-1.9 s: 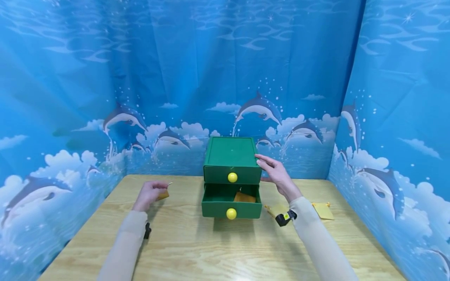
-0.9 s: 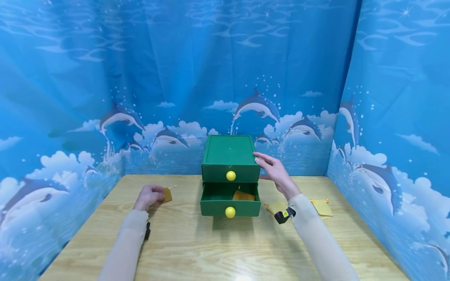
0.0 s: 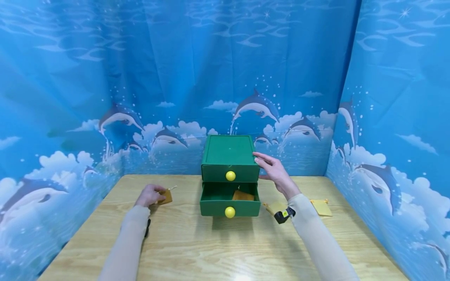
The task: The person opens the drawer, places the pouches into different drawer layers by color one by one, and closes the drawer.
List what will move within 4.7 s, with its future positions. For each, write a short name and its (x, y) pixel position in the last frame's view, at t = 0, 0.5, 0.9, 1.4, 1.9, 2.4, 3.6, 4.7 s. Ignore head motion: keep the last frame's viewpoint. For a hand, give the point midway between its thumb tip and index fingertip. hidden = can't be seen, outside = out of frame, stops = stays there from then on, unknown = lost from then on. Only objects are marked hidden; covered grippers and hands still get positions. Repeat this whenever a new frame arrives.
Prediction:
brown drawstring pouch: (166, 197) (170, 201) (172, 204) (177, 196) (180, 187) (182, 185) (192, 180) (194, 184)
left hand: (164, 195) (165, 199) (167, 202) (172, 193) (174, 184) (177, 181) (184, 176) (188, 179)

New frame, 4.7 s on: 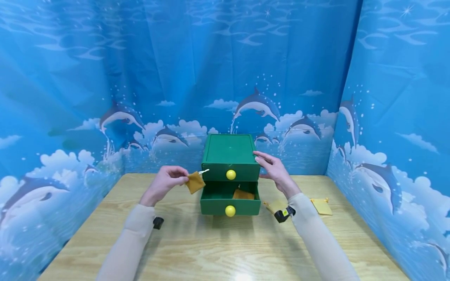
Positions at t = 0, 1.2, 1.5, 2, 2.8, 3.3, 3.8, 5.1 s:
brown drawstring pouch: (195, 183) (217, 190) (221, 190) (222, 192) (218, 196) stops
left hand: (188, 177) (212, 183) (215, 185) (218, 189) (219, 185) (221, 190) (228, 206) (232, 209)

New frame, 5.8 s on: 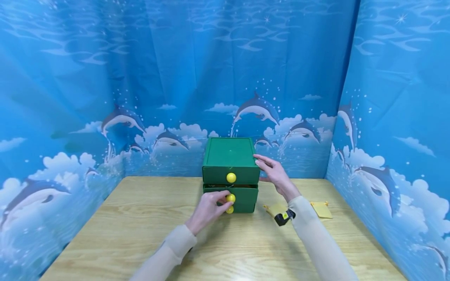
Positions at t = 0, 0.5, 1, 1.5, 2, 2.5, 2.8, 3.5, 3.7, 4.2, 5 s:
left hand: (232, 201) (232, 197) (232, 195) (231, 196) (226, 192) (219, 181) (212, 172) (203, 157) stops
right hand: (255, 158) (255, 158) (255, 158) (256, 158) (260, 170) (257, 184) (250, 189) (239, 201) (236, 205) (231, 208) (229, 209)

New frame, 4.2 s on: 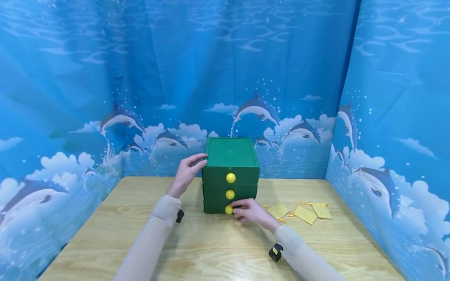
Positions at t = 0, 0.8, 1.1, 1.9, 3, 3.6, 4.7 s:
green drawer with yellow knob: (230, 207) (229, 207) (229, 210) (228, 212) (228, 217) stops
right hand: (231, 209) (228, 209) (228, 212) (227, 218) (227, 227) (228, 231) (230, 228)

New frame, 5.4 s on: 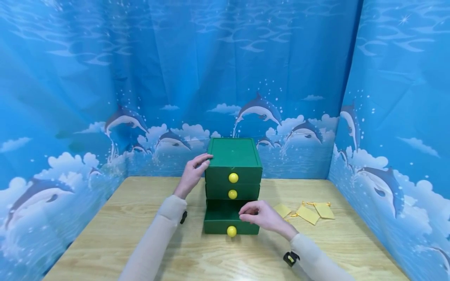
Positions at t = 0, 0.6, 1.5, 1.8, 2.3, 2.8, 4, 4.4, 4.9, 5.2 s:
yellow drawstring pouch: (281, 210) (281, 210) (281, 210) (281, 210) (281, 210) (279, 211) (275, 209) (271, 207) (268, 205) (263, 204)
right hand: (239, 217) (253, 207) (270, 205) (274, 204) (277, 208) (279, 213) (275, 206) (272, 203) (269, 202) (265, 204)

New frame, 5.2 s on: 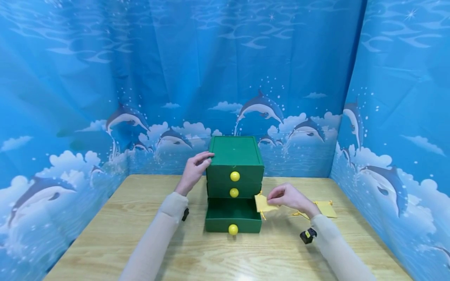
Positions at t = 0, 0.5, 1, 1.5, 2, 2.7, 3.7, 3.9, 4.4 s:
yellow drawstring pouch: (264, 203) (256, 203) (251, 204) (245, 207) (246, 210) (246, 215) stops
right hand: (267, 202) (259, 204) (253, 205) (246, 208) (247, 211) (247, 208) (254, 202) (258, 200) (267, 202)

